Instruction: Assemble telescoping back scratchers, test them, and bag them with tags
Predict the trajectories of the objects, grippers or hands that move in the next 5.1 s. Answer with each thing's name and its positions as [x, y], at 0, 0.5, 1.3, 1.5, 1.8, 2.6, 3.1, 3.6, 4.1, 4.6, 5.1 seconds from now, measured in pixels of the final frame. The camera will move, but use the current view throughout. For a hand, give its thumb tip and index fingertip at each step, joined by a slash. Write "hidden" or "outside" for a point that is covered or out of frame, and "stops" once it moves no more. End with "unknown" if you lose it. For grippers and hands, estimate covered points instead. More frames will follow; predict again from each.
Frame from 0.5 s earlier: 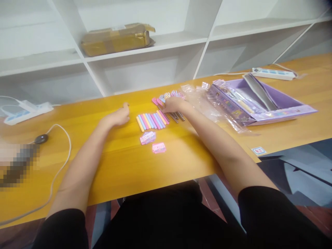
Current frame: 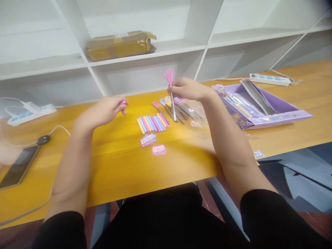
pink handle grip: [124, 103] [123, 97] [112, 96] [109, 93] [111, 94] [110, 94] [111, 96] [105, 97] stops
telescoping metal rod with pink claw: [172, 95] hidden [181, 56] [171, 58] [176, 77] [168, 65] [167, 66] [167, 66] [170, 64] [169, 65] [165, 68]
left hand: [125, 105]/[126, 110] [123, 100]/[130, 101] [120, 93]/[124, 87] [117, 91]/[120, 86] [118, 94]/[123, 88] [116, 93]/[123, 86] [117, 96]/[121, 89] [115, 97]/[112, 96] [114, 93]/[111, 94] stops
right hand: [169, 91]/[171, 97] [198, 30]/[189, 57] [187, 39]/[167, 58] [206, 11]/[182, 43] [183, 38]/[185, 55] outside/[195, 45] [193, 30]/[193, 44] [191, 35]/[190, 49] [192, 34]/[191, 50] [187, 37]/[189, 51] [187, 38]/[187, 54]

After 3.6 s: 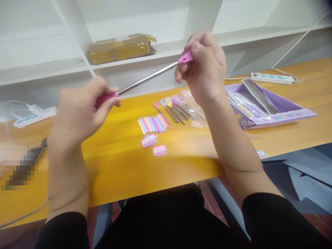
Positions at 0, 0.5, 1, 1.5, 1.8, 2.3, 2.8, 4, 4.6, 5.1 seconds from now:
pink handle grip: [106, 99] [106, 97] [106, 96] [105, 97] [104, 97] [107, 98] [111, 98] [98, 89] hidden hidden
telescoping metal rod with pink claw: [162, 71] [161, 70] [160, 70] [158, 72] [156, 73] [150, 78] [149, 80] [133, 70] [139, 78] [138, 82]
left hand: [116, 99]/[112, 98] [115, 95]/[112, 96] [114, 95]/[114, 95] [115, 95]/[113, 97] [114, 96]/[112, 96] [118, 96]/[115, 96] [121, 96]/[118, 97] [104, 91]/[109, 83] [111, 88]/[119, 87] [116, 91]/[126, 91]
right hand: [188, 38]/[188, 52] [189, 37]/[189, 52] [184, 40]/[187, 53] [184, 42]/[184, 57] [181, 41]/[182, 60] [172, 51]/[172, 66] [166, 59]/[167, 70] [147, 81]/[146, 53] [154, 75]/[141, 79] [154, 78]/[144, 84]

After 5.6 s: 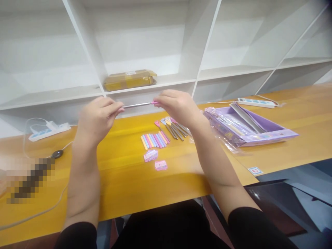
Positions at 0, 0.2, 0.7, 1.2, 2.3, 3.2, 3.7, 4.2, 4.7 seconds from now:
pink handle grip: hidden [108, 104] [80, 103] [67, 108] [59, 107] [63, 107] [64, 108] [69, 108] [74, 108]
telescoping metal rod with pink claw: [144, 104] [144, 98] [144, 91] [148, 93] [145, 93] [147, 94] [146, 94] [151, 93] [153, 92]
left hand: [121, 107]/[124, 111] [110, 103]/[111, 105] [81, 102]/[82, 103] [75, 106]/[73, 108] [76, 107]/[76, 105] [67, 110]/[66, 113] [71, 111]/[67, 113] unknown
right hand: [156, 102]/[153, 106] [169, 93]/[164, 97] [200, 80]/[193, 84] [219, 84]/[210, 83] [213, 85]/[208, 83] [212, 83]/[213, 87] [211, 83]/[216, 87] [213, 81]/[218, 85] [215, 83]/[213, 84]

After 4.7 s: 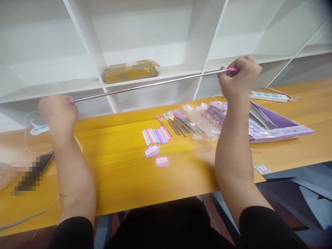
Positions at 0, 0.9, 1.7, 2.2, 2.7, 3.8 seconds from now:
pink handle grip: [71, 101] hidden [134, 114] [140, 107] [134, 107] [126, 109]
telescoping metal rod with pink claw: [155, 84] [146, 106] [148, 113] [155, 105] [150, 106] [145, 108]
right hand: [224, 73]/[222, 74] [161, 103]/[160, 103] [156, 111]/[157, 114] [163, 100]/[164, 105] [158, 104]/[158, 107] [157, 108]/[157, 111]

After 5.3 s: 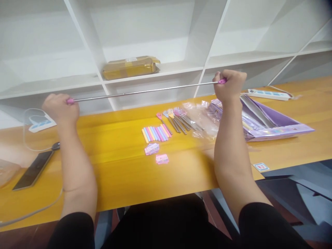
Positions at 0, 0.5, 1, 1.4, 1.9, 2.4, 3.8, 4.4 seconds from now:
pink handle grip: [70, 101] [64, 101] [65, 102] [68, 101] [72, 101] [73, 102] [93, 102] [132, 111]
telescoping metal rod with pink claw: [149, 91] [146, 90] [145, 90] [148, 89] [151, 90] [152, 90] [153, 93] [146, 109]
left hand: [75, 103]/[69, 106] [73, 101]/[64, 105] [73, 105]/[64, 107] [74, 103]/[69, 105] [78, 103]/[72, 106] [75, 104]/[74, 108] [91, 103]/[90, 107] [127, 116]/[130, 118]
right hand: [218, 77]/[224, 81] [216, 76]/[221, 80] [211, 78]/[218, 82] [214, 77]/[220, 80] [213, 79]/[222, 82] [212, 79]/[222, 83] [199, 83]/[205, 87] [156, 108]/[154, 108]

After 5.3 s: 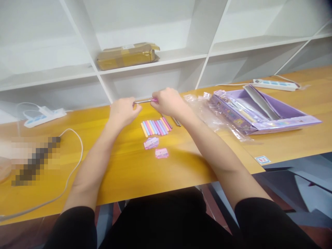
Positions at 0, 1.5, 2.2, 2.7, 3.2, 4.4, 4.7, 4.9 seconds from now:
pink handle grip: [133, 103] [133, 104] [114, 98] [91, 93] hidden [78, 96] stops
telescoping metal rod with pink claw: [147, 101] [147, 102] [143, 94] [149, 85] [151, 82] stops
left hand: [136, 106]/[134, 110] [131, 106]/[132, 109] [112, 101]/[115, 103] [87, 95]/[89, 97] unknown
right hand: [154, 101]/[155, 103] [154, 102]/[155, 105] [167, 88]/[164, 92] [201, 69]/[198, 81] [223, 72]/[221, 72] stops

